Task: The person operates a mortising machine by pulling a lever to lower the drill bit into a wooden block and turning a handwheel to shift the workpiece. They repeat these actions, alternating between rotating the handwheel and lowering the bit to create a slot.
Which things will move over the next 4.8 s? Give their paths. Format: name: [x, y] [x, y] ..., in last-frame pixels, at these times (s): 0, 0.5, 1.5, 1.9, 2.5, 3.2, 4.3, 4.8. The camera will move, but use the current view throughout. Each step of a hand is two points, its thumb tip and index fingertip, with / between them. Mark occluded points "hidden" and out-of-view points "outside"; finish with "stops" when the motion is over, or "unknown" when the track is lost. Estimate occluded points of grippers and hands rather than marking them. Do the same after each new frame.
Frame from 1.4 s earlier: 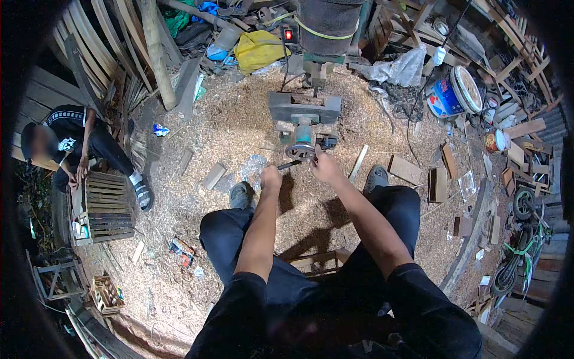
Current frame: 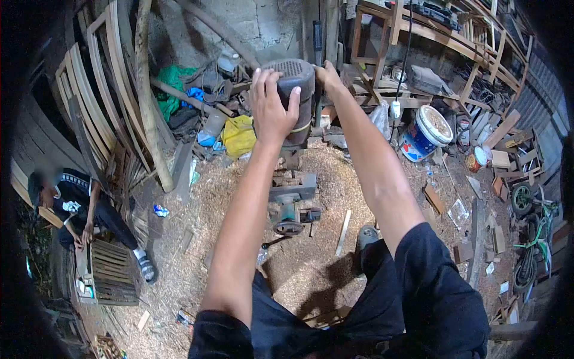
long dark machine lever: [317, 52] [321, 83] [329, 121] [324, 142] [320, 149] [325, 161] [325, 99] [323, 98]
gray mortiser motor head: [292, 99] [292, 102] [285, 111] [287, 113] [286, 113] [286, 114] [286, 106] [291, 107]
left hand: [296, 90]/[279, 74] [294, 99]/[276, 77] [283, 186]/[275, 165] [288, 199]/[282, 182] [286, 214]/[279, 198] [293, 227]/[287, 213] [263, 221]/[258, 210] [267, 247]/[262, 244]
right hand: [311, 62]/[321, 62] [327, 17]/[318, 37] [304, 98]/[319, 110] [327, 146]/[333, 150] [323, 154]/[327, 146] [327, 201]/[335, 193] [325, 87]/[336, 72] [298, 233]/[301, 225]

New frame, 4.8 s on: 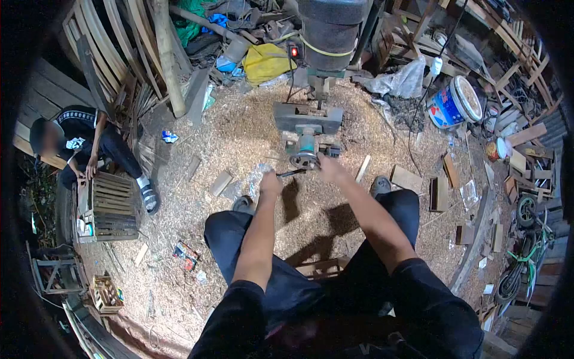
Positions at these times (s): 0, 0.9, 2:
black crank handle: [289, 173] [293, 170] [292, 186]
left hand: [280, 179]/[275, 174] [286, 161]/[283, 156] [337, 40]/outside
right hand: [317, 167]/[320, 160] [318, 149]/[321, 148] outside/[383, 8]

